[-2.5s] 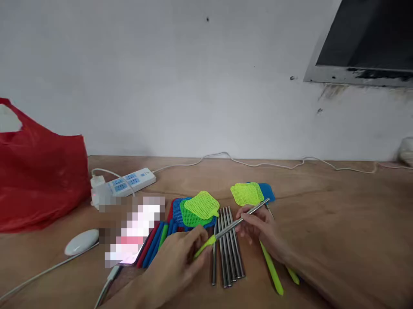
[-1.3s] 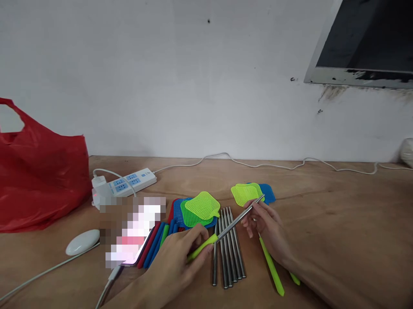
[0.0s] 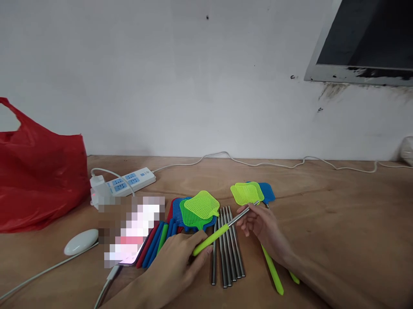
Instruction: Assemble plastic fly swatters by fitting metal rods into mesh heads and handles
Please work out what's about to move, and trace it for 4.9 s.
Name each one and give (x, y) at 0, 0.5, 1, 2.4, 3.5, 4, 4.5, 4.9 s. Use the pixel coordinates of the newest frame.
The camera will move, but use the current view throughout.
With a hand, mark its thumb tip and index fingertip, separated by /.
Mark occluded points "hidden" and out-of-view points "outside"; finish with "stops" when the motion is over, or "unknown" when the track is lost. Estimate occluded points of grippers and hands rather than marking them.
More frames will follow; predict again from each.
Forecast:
lime-yellow plastic handle: (209, 241) (209, 240) (225, 233) (292, 263) (288, 272) (286, 271) (287, 270) (290, 273)
metal rod: (243, 214) (240, 217) (252, 207) (242, 233) (238, 240) (237, 240) (239, 236) (240, 238)
lime-yellow mesh swatter head: (202, 204) (202, 204) (202, 204) (204, 219) (202, 217) (200, 218) (200, 209) (201, 209)
left hand: (210, 247)/(205, 258) (206, 246)/(205, 254) (208, 239)/(208, 238) (205, 238)/(208, 219) (203, 237)/(208, 218) (204, 241)/(209, 223) (197, 222)/(194, 198) (196, 221)/(197, 202)
right hand: (248, 203)/(239, 213) (246, 209)/(235, 220) (256, 197)/(247, 208) (233, 229)/(233, 226) (228, 242)/(230, 234) (226, 236)/(230, 237) (229, 236)/(231, 232) (229, 239)/(231, 234)

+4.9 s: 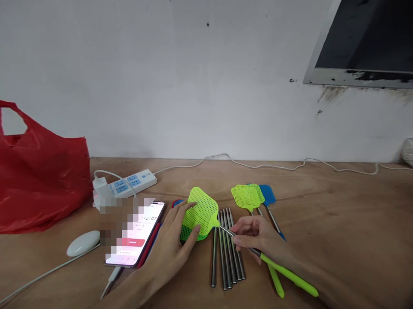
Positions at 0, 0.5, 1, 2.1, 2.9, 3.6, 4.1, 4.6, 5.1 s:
lime-yellow plastic handle: (290, 275) (290, 277) (290, 279) (265, 267) (267, 277) stops
metal rod: (241, 239) (242, 242) (242, 242) (249, 220) (248, 227) (247, 215) stops
lime-yellow mesh swatter head: (201, 211) (204, 214) (205, 213) (234, 185) (239, 197) stops
green plastic handle: (165, 231) (165, 231) (165, 231) (165, 231) (165, 231) (165, 231) (165, 231) (161, 255) (164, 267)
metal rod: (239, 256) (239, 256) (239, 256) (239, 256) (239, 256) (240, 244) (239, 244) (239, 241) (239, 240)
green mesh swatter head: (187, 232) (187, 232) (187, 232) (195, 221) stops
left hand: (196, 223)/(197, 204) (198, 228)/(199, 211) (198, 229)/(201, 216) (201, 237)/(207, 234) (202, 238)/(201, 216) (183, 213)/(191, 205) (166, 225)/(162, 227) (168, 231)/(158, 239) (185, 234)/(180, 237)
right hand: (230, 241)/(231, 236) (229, 239)/(231, 237) (229, 238)/(232, 235) (240, 209)/(247, 207) (241, 220)/(243, 225) (239, 235)/(244, 238) (237, 233)/(243, 238) stops

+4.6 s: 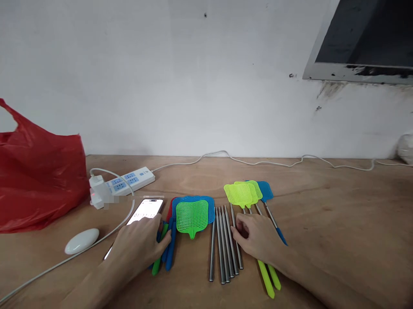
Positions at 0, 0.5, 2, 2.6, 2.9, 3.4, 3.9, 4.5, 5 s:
green plastic handle: (159, 251) (162, 264) (192, 253) (191, 253) (191, 252) (196, 253) (201, 249) stops
metal rod: (237, 237) (234, 236) (224, 225) (221, 224) (223, 226) (219, 230) (226, 226) (222, 220) (226, 220)
left hand: (166, 228)/(157, 236) (183, 231)/(179, 234) (202, 251)/(203, 252) (200, 250)/(202, 252) (201, 250)/(202, 252) (203, 253)/(204, 253) (201, 254)/(202, 258) (202, 253)/(203, 255) (202, 252)/(202, 253)
right hand: (235, 227)/(242, 233) (236, 227)/(242, 234) (235, 222)/(229, 223) (239, 212)/(241, 217) (236, 218)/(237, 223) (234, 224)/(232, 228) (234, 225)/(237, 227) (239, 216)/(234, 219) (239, 217)/(235, 220)

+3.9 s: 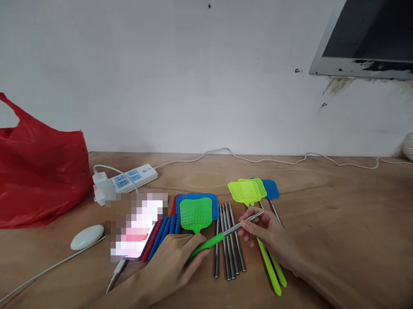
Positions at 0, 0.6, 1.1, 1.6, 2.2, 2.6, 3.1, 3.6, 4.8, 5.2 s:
green plastic handle: (206, 245) (207, 244) (208, 243) (208, 245) (285, 264) (289, 266) (289, 266) (295, 272) (292, 273) (292, 275)
metal rod: (243, 223) (242, 217) (243, 216) (243, 217) (253, 211) (251, 215) (249, 216) (243, 231) (241, 234) (240, 238)
green mesh swatter head: (196, 213) (196, 213) (196, 213) (196, 213) (201, 216) (202, 219) (205, 221) (201, 214) (198, 206) (197, 210)
left hand: (206, 251)/(207, 254) (207, 250)/(208, 251) (207, 248)/(207, 250) (210, 254)/(207, 253) (198, 227)/(200, 213) (198, 238)/(200, 208) (203, 241)/(204, 212) (203, 231)/(195, 208) (185, 209)/(186, 194) (189, 210)/(189, 195)
right hand: (240, 222)/(242, 224) (245, 213)/(239, 216) (245, 214)/(240, 217) (242, 217)/(235, 224) (251, 200)/(247, 218) (248, 205)/(244, 223) (246, 207)/(243, 225) (238, 224)/(235, 245) (235, 230)/(227, 243) (234, 236)/(226, 249)

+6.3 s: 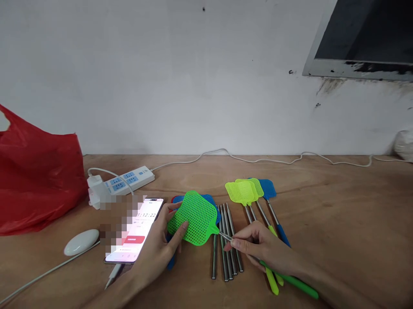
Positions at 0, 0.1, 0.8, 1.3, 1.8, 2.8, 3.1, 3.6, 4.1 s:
green plastic handle: (290, 279) (291, 280) (277, 259) (273, 262) (277, 274) stops
metal rod: (239, 245) (240, 245) (253, 213) (256, 219) (252, 209) (252, 209) (252, 209) (252, 209) hidden
green mesh swatter head: (194, 218) (195, 218) (239, 182) (242, 190) (246, 190) stops
blue plastic handle: (171, 262) (171, 262) (171, 262) (171, 262) (171, 262) (185, 242) (195, 254) stops
metal rod: (239, 258) (239, 258) (239, 258) (239, 258) (239, 258) (238, 238) (239, 238) (244, 234) (255, 212)
blue mesh swatter head: (209, 201) (209, 201) (200, 213) stops
left hand: (189, 219)/(185, 208) (190, 220)/(185, 206) (194, 229)/(198, 213) (195, 236)/(204, 225) (183, 225)/(194, 215) (187, 242)/(188, 240) (201, 254)/(206, 251) stops
right hand: (229, 241)/(224, 257) (229, 241)/(225, 258) (247, 206)/(245, 195) (253, 215)/(249, 212) (239, 229)/(237, 231) (239, 236)/(245, 238) (239, 233)/(245, 236) (244, 233)/(248, 238) (247, 210)/(248, 212)

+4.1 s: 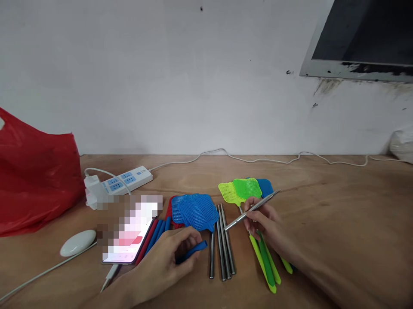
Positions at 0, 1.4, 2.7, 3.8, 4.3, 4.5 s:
blue plastic handle: (192, 251) (193, 245) (221, 257) (284, 264) (286, 266) (291, 268)
metal rod: (251, 210) (235, 220) (246, 213) (245, 214) (245, 216) (243, 229)
blue mesh swatter head: (198, 212) (198, 212) (198, 212) (198, 229) (198, 228) (194, 219)
left hand: (196, 253)/(201, 250) (202, 246)/(207, 243) (201, 247)/(205, 242) (198, 255)/(198, 221) (200, 250)/(197, 215) (199, 238)/(191, 210)
right hand: (244, 209)/(246, 211) (242, 209)/(242, 216) (244, 211)/(239, 220) (241, 205)/(241, 225) (240, 208)/(240, 227) (236, 218)/(237, 241)

